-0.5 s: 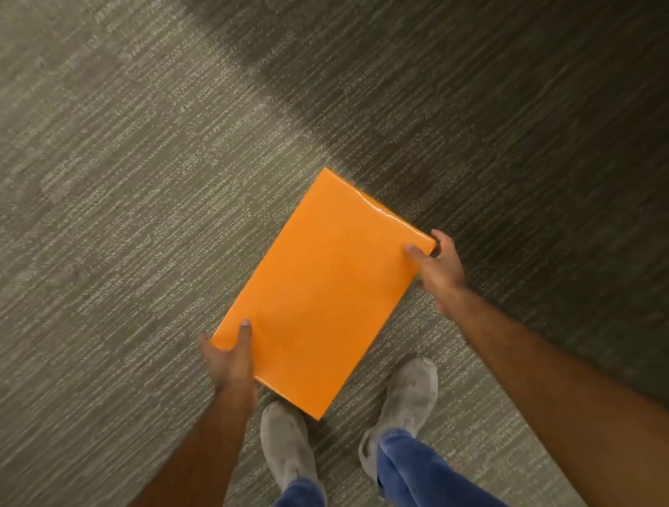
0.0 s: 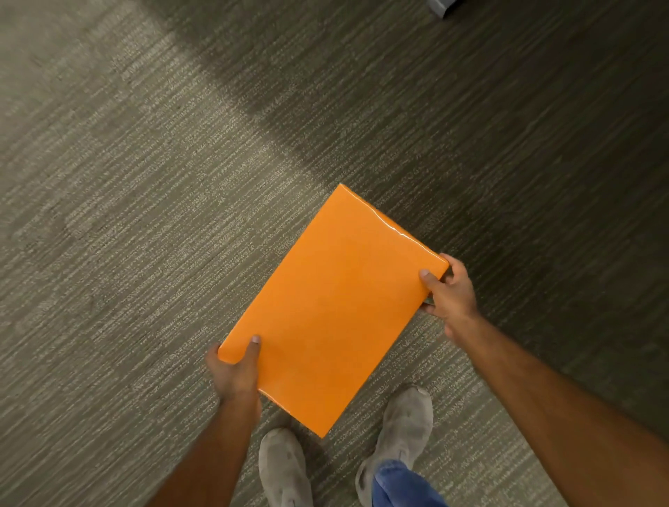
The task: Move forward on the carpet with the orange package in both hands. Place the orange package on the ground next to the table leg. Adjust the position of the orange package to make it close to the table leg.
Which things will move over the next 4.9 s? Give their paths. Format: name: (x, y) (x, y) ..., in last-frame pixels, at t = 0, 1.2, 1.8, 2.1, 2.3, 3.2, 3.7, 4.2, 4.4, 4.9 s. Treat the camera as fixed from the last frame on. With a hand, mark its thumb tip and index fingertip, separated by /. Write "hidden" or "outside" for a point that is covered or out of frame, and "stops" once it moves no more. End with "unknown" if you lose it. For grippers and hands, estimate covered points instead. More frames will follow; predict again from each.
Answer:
orange package: (333, 309) (478, 79) (482, 70) (488, 53) (489, 57) (490, 53) stops
left hand: (258, 334)/(222, 340) (385, 104)/(355, 94) (400, 87)/(378, 73) (405, 75)/(388, 56) (408, 81)/(391, 63) (408, 81)/(379, 64) (433, 50)/(399, 50) (475, 5)/(434, 8) outside/(443, 5) (449, 34)/(407, 45)
right hand: (427, 271)/(443, 254) (595, 53)/(634, 33) (575, 55)/(609, 36) (577, 41)/(609, 22) (571, 52)/(599, 29) (567, 54)/(594, 36) (536, 54)/(567, 35) (569, 20)/(595, 7) (580, 10)/outside (559, 4)/outside

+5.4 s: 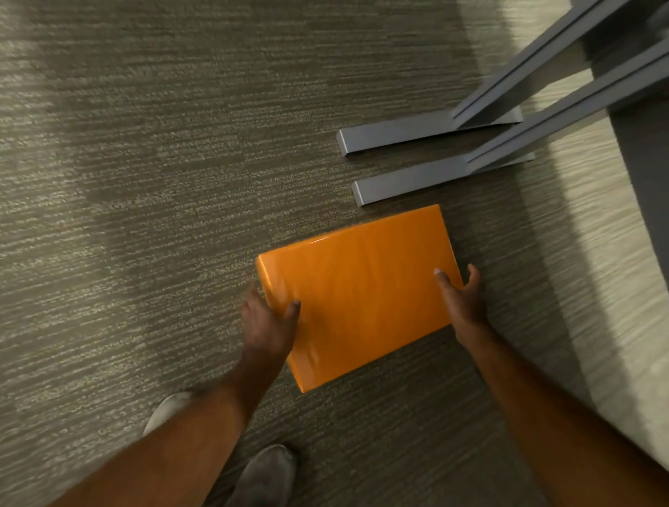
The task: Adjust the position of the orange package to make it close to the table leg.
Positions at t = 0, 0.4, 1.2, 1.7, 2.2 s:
orange package: (363, 295) (362, 294) (389, 266) stops
left hand: (297, 301)/(256, 287) (298, 304)/(276, 289) (327, 273)/(303, 251) (327, 271)/(300, 249) (326, 274)/(298, 253)
right hand: (437, 271)/(472, 265) (429, 273)/(460, 270) (453, 253)/(480, 248) (449, 255)/(480, 241) (445, 259)/(481, 243)

